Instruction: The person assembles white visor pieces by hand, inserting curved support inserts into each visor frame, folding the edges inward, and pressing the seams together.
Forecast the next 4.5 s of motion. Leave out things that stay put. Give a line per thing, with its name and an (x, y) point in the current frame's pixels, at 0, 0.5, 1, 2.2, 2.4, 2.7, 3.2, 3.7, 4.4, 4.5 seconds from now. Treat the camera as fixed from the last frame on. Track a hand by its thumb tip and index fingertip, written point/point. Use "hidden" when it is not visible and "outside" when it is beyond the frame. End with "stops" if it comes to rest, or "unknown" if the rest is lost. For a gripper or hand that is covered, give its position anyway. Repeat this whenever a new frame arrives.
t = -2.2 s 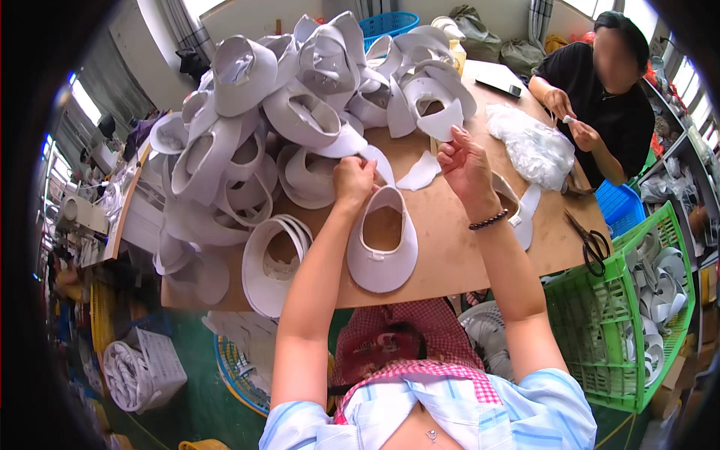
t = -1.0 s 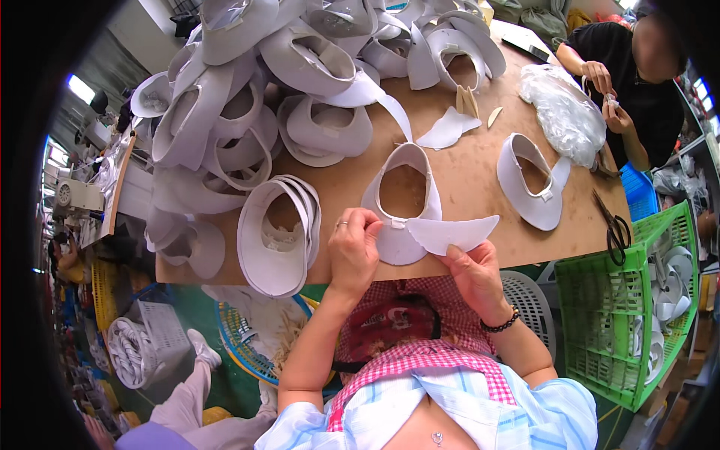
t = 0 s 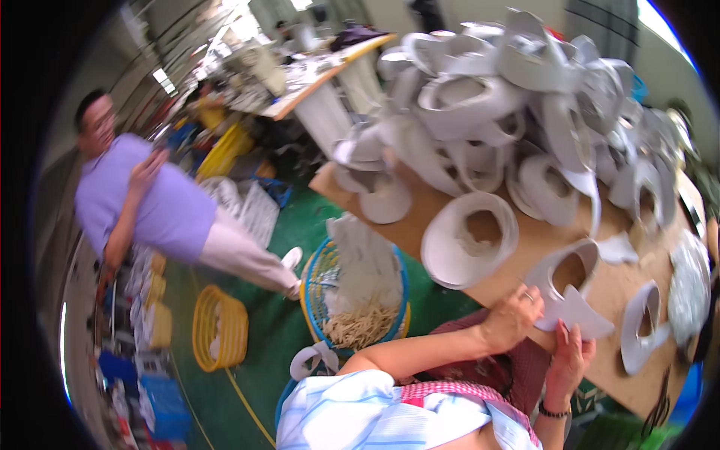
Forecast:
white visor frame: (560, 281) (560, 281) (560, 281) (560, 281) (565, 276) (579, 300) (571, 303) (563, 315) (555, 315) (556, 319)
white crescent-shaped insert: (576, 315) (542, 337) (544, 324) hidden hidden hidden hidden hidden hidden hidden
left hand: (536, 319)/(535, 314) (483, 361)/(479, 354) (526, 303)/(524, 305) (522, 309)/(536, 296) (529, 293)/(536, 273) (566, 272)/(571, 256) (530, 305)/(532, 269) (512, 317)/(528, 311) (514, 302)/(540, 297) (527, 303)/(548, 295)
right hand: (578, 333)/(583, 319) (531, 351)/(535, 343) (569, 331)/(566, 343) (572, 307)/(579, 291) (551, 291)/(557, 291) (575, 321)/(574, 299) (539, 301)/(530, 311) (544, 335)/(541, 321) (652, 336)/(658, 338) (648, 337)/(651, 348)

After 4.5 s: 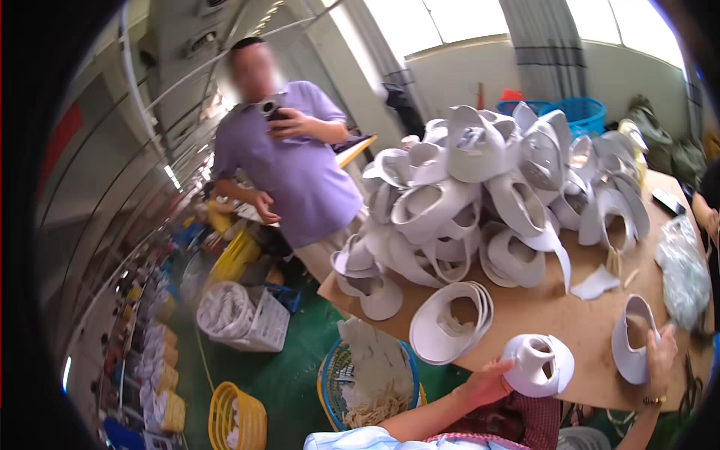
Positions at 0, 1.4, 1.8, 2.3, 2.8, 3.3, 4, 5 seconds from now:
white visor frame: (538, 365) (527, 355) (529, 355) (532, 355) (544, 336) (561, 343) (564, 345) (543, 379)
white visor frame: (636, 340) (621, 337) stops
long white curved insert: hidden (657, 342) (661, 350) (657, 344) (647, 336) (584, 337) (585, 333) (568, 375)
left hand: (506, 360)/(527, 347) (479, 338)/(505, 327) (482, 336)/(508, 325) (484, 335)/(510, 325) (533, 333)/(548, 316) (557, 351)/(582, 342) (550, 324)/(587, 339) (525, 413)/(542, 400)
right hand: (654, 334)/(661, 341) (665, 353)/(661, 329) (669, 360)/(665, 334) (655, 337)/(670, 333) (652, 339)/(654, 328) (589, 338)/(593, 347) (588, 337)/(593, 346) (571, 370)/(578, 365)

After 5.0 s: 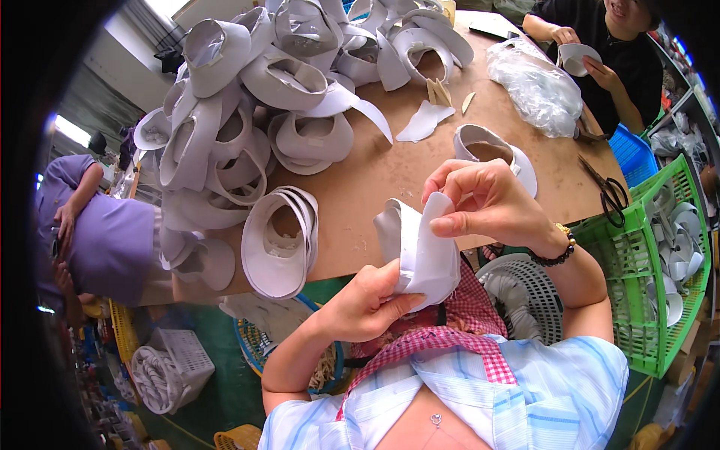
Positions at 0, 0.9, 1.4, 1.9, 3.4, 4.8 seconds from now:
white visor frame: (412, 254) (404, 271) (388, 236) (377, 197) (361, 197) (373, 236)
long white curved insert: (434, 242) (418, 289) hidden hidden hidden hidden
left hand: (417, 300)/(428, 278) (394, 313)/(392, 303) (386, 248)/(386, 252) (367, 253)/(385, 230) (336, 222)/(340, 212) (362, 258)/(367, 233)
right hand: (437, 232)/(446, 222) (442, 312)/(433, 290) (410, 246)/(416, 236) (382, 168)/(400, 154) (402, 153)/(394, 163) (377, 218)/(372, 216)

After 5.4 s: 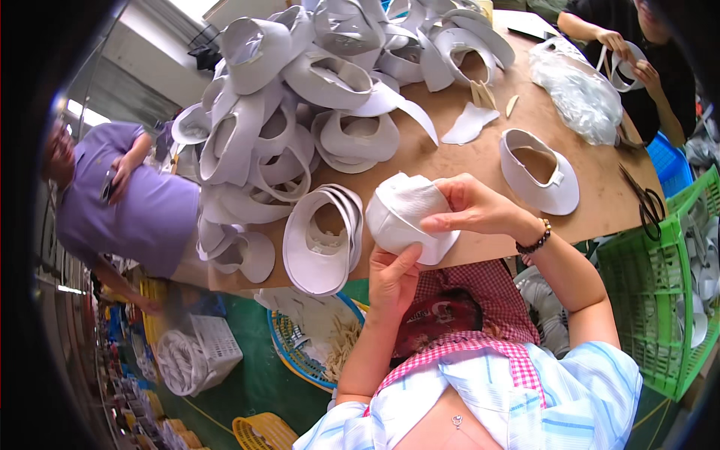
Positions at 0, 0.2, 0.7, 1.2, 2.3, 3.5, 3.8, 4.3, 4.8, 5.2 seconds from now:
white visor frame: (409, 218) (414, 226) (419, 230) (419, 229) (465, 214) (467, 217) (475, 221) (473, 218) (461, 224) (454, 223)
small beige crescent strip: (511, 106) (511, 106) (511, 106) (511, 106) (465, 246) (470, 230) hidden hidden hidden hidden
left hand: (412, 252)/(407, 217) (409, 257)/(399, 228) (416, 267)/(405, 234) (421, 279)/(415, 246) (450, 274)/(449, 250) (456, 268)/(453, 249) (456, 274)/(456, 248) (461, 272)/(457, 249) (458, 275)/(454, 260) (450, 284)/(446, 265)
right hand: (432, 235)/(411, 213) (439, 239)/(426, 225) (431, 241)/(429, 228) (433, 274)/(434, 251) (497, 210)/(487, 197) (472, 244)/(469, 236) (484, 237)/(480, 225) (486, 246)/(480, 221) (472, 258)/(464, 235) (471, 259)/(468, 248)

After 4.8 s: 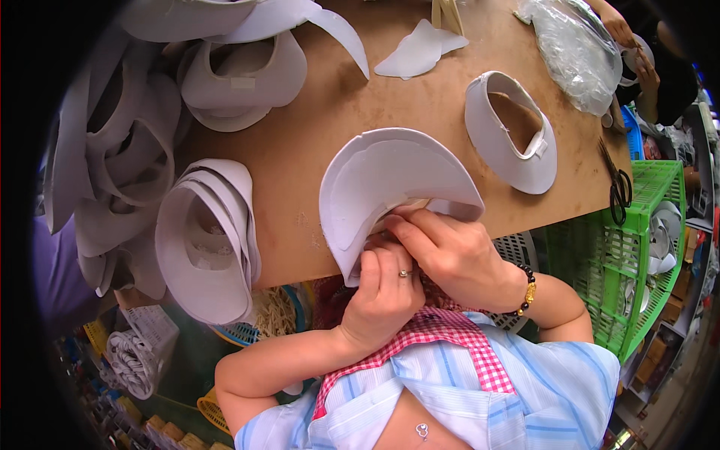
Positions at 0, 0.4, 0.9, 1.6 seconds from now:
white visor frame: (396, 195) (385, 192) (392, 190) (415, 185)
left hand: (394, 264)/(387, 245) (385, 278)/(377, 252) (391, 273)/(387, 248) (406, 254)/(403, 219)
right hand: (415, 247)/(403, 217) (411, 242)/(407, 228) (413, 246)/(398, 224) (448, 235)/(437, 197)

